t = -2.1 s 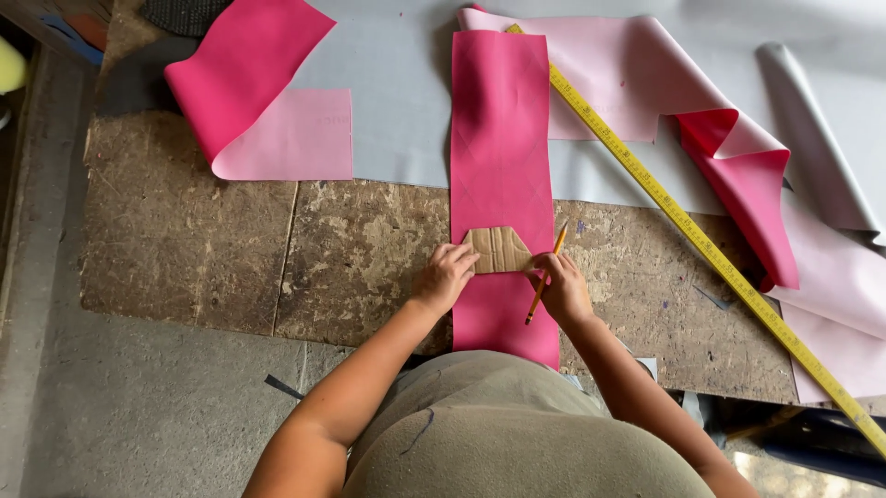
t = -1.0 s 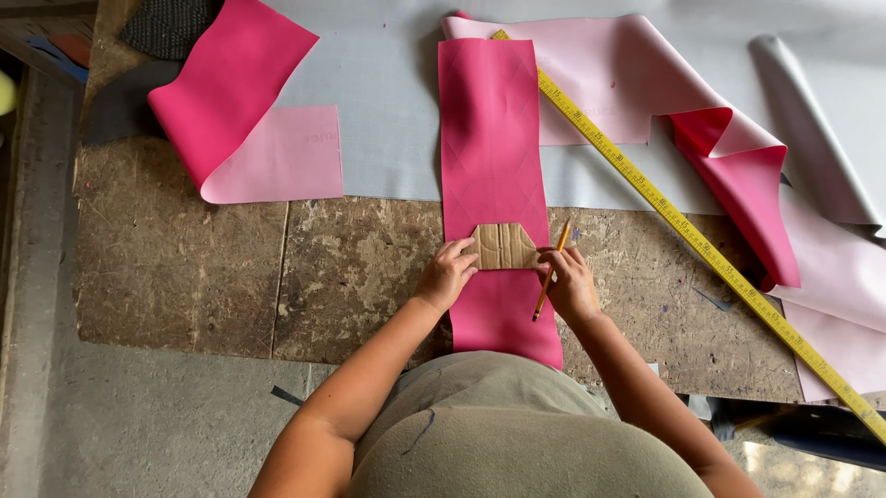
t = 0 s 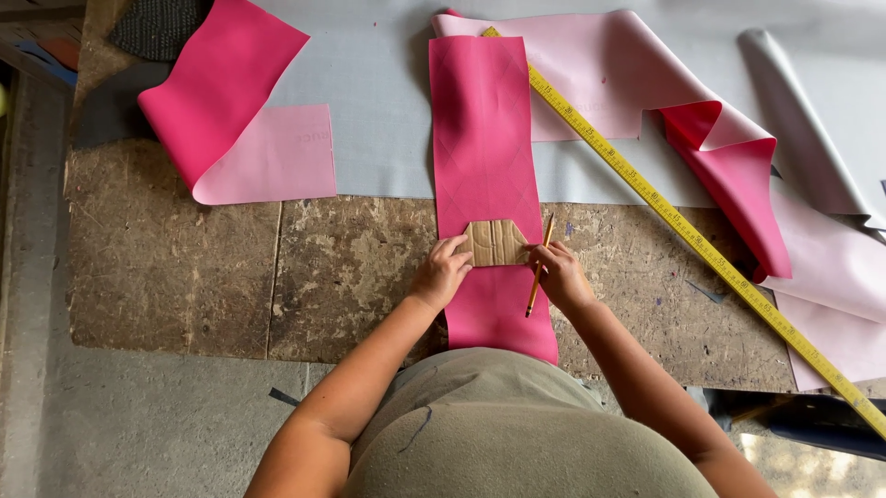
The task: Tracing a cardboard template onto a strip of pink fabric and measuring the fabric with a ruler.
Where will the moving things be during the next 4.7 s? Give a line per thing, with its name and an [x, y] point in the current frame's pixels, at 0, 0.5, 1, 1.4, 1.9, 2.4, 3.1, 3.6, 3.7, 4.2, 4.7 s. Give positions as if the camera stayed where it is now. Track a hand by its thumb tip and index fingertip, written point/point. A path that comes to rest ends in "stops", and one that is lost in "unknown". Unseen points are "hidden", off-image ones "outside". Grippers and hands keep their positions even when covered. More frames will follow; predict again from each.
trapezoid cardboard template: [493, 243] [494, 240] [494, 244] [494, 243] [490, 242] [468, 249] [461, 262] [484, 243] [480, 243] [662, 263] [692, 271]
orange pencil: [540, 266] [584, 245] [555, 223] [556, 237] [520, 227] [494, 225] [476, 239] [508, 227] [504, 229] [685, 288] [717, 298]
wide pink fabric strip with pale back: [485, 194] [485, 194] [485, 194] [485, 194] [485, 194] [485, 194] [485, 194] [485, 194] [485, 194] [485, 194] [496, 210]
left hand: [470, 266]/[473, 253] [501, 271]/[513, 258] [496, 278]/[514, 258] [511, 278]/[520, 258] [509, 282]/[519, 260] [513, 280]/[511, 272] [499, 281]/[507, 280] [510, 290]/[511, 269] [499, 325]/[505, 293] [457, 375]/[483, 338] [510, 360]/[517, 339]
right hand: [529, 262]/[532, 263] [561, 225]/[553, 220] [525, 226]/[524, 221] [532, 237]/[524, 238] [511, 220]/[511, 227] [469, 241]/[473, 240] [461, 247]/[467, 247] [482, 207]/[480, 202] [489, 235]/[484, 217] [642, 284]/[683, 275] [673, 292]/[712, 278]

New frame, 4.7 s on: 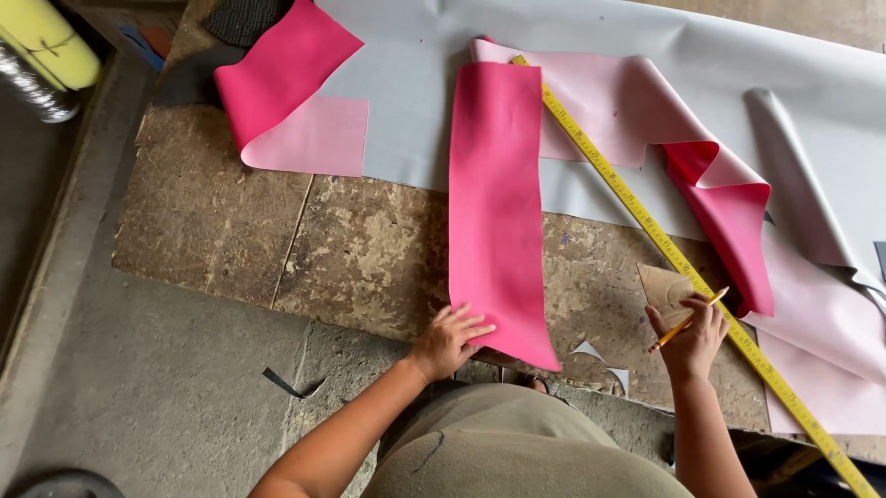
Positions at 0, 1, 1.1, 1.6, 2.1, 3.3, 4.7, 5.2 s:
trapezoid cardboard template: [667, 292] [696, 314] [710, 314] [741, 341] [745, 361] [632, 324] hidden hidden
orange pencil: [688, 320] [762, 356] [776, 359] [819, 397] [810, 416] [634, 346] hidden hidden
wide pink fabric strip with pale back: [497, 214] [471, 201] [473, 196] [871, 36] outside stops
pink fabric strip with pale back: [277, 104] [277, 104] [277, 104] [277, 104] [277, 104] [319, 135] [424, 259] [449, 273]
left hand: [484, 345]/[494, 327] [505, 285]/[509, 266] [508, 267]/[511, 253] outside [744, 227]/[763, 188] [307, 154]/[307, 158] [336, 218]/[314, 215] [289, 268]/[286, 260]
right hand: [648, 310]/[685, 301] [716, 343]/[753, 333] [729, 345]/[767, 335] [773, 381]/[812, 372] [764, 394]/[803, 388] [600, 334]/[632, 322] unknown

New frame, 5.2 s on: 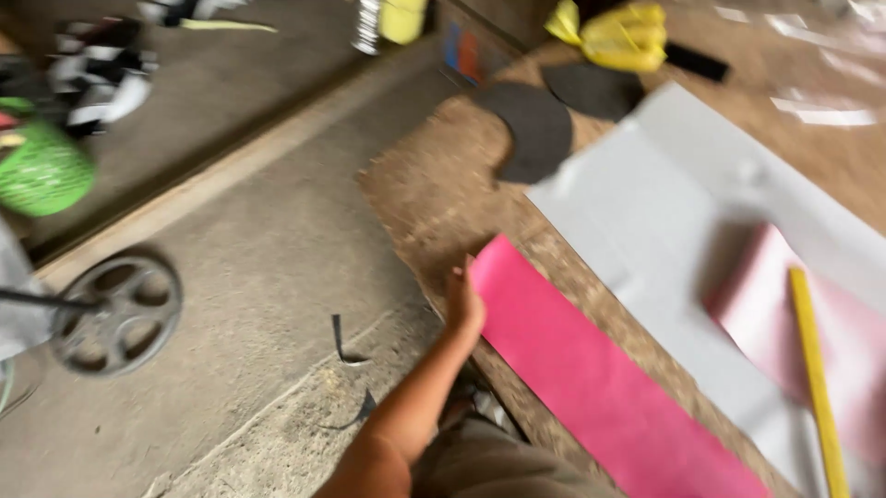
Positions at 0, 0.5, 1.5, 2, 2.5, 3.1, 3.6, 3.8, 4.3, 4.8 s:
orange pencil: hidden outside outside outside outside outside outside [670, 410] [541, 291] outside
long yellow ruler: [818, 394] [818, 394] outside outside outside outside outside [645, 434] [590, 354] [654, 440]
pink fabric strip with pale back: [602, 387] [622, 414] [621, 423] stops
left hand: [476, 273]/[473, 264] [487, 301]/[483, 272] [536, 338]/[521, 311] [535, 333]/[516, 297] [539, 334]/[519, 296] [534, 332]/[524, 297] [537, 334]/[524, 295] [539, 330]/[518, 292] stops

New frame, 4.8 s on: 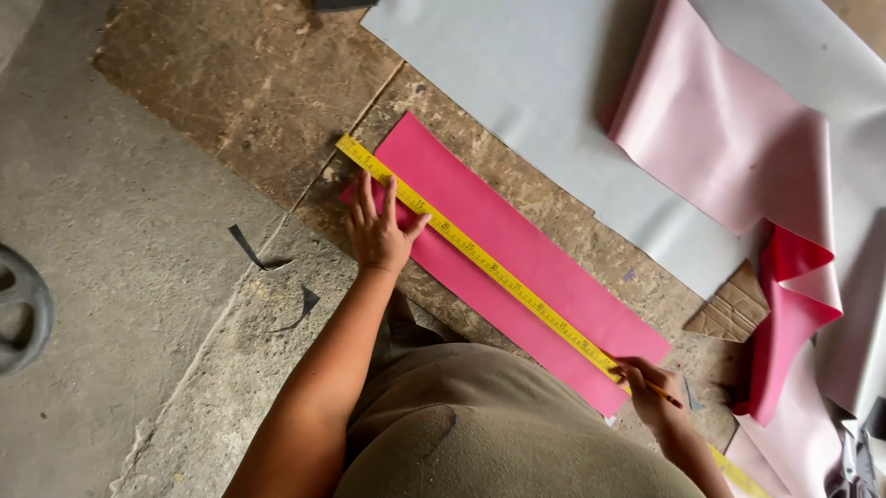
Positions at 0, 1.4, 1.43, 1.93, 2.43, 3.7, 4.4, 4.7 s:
orange pencil: [651, 386] hidden hidden [607, 372] [636, 416] outside [761, 322] [743, 302]
long yellow ruler: [554, 320] [378, 173] [368, 164] [553, 322] [587, 354] outside outside outside
pink fabric strip with pale back: [509, 263] [509, 263] [509, 263] [509, 263] [509, 263] hidden [534, 159] [532, 160]
left hand: [431, 215]/[390, 176] [427, 219]/[393, 184] [425, 222]/[393, 189] [431, 216]/[393, 179] [375, 209]/[358, 177] unknown
right hand: [623, 363]/[607, 357] [412, 211]/[427, 217] [389, 195]/[406, 202] [582, 343]/[574, 341] [618, 391]/[626, 395] outside [731, 351]/[759, 310] [726, 330]/[738, 294]

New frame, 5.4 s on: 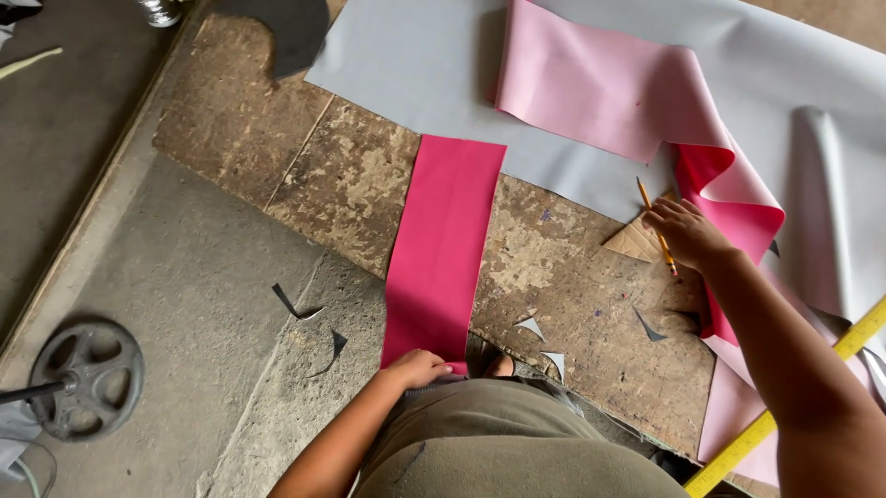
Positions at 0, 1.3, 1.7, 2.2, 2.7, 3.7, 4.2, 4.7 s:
trapezoid cardboard template: [641, 237] [443, 149] [448, 149] [449, 146] [452, 150] [473, 169] [467, 154] [468, 149]
orange pencil: [658, 228] [475, 162] [477, 177] [477, 173] [478, 173] [440, 179] [438, 171] [440, 171]
pink fabric strip with pale back: [440, 256] [441, 233] [435, 222] stops
left hand: [453, 370]/[450, 369] [416, 185]/[427, 166] [426, 182]/[437, 161] [427, 182]/[440, 161] [433, 181]/[442, 168] [464, 173]/[474, 164] [461, 165]/[468, 156] [476, 157]/[467, 148]
right hand: [665, 245]/[640, 217] [451, 179]/[467, 153] [460, 182]/[472, 167] [460, 177]/[472, 164] [462, 176]/[473, 164] [434, 177]/[428, 166] [431, 161]/[429, 157] [431, 161]/[431, 159]

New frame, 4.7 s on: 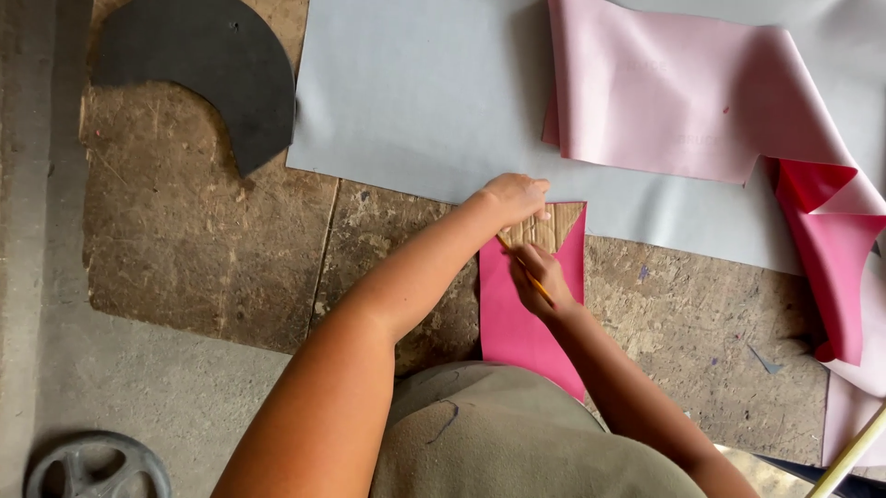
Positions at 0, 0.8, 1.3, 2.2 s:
orange pencil: [526, 271] [559, 285] [549, 281] [627, 223]
left hand: [552, 229]/[531, 213] [539, 221]/[533, 225] [557, 228]/[538, 222] [544, 221]/[544, 227]
right hand: [510, 260]/[508, 256] [537, 274]/[532, 272] [528, 271]/[521, 271] [601, 214]/[592, 213]

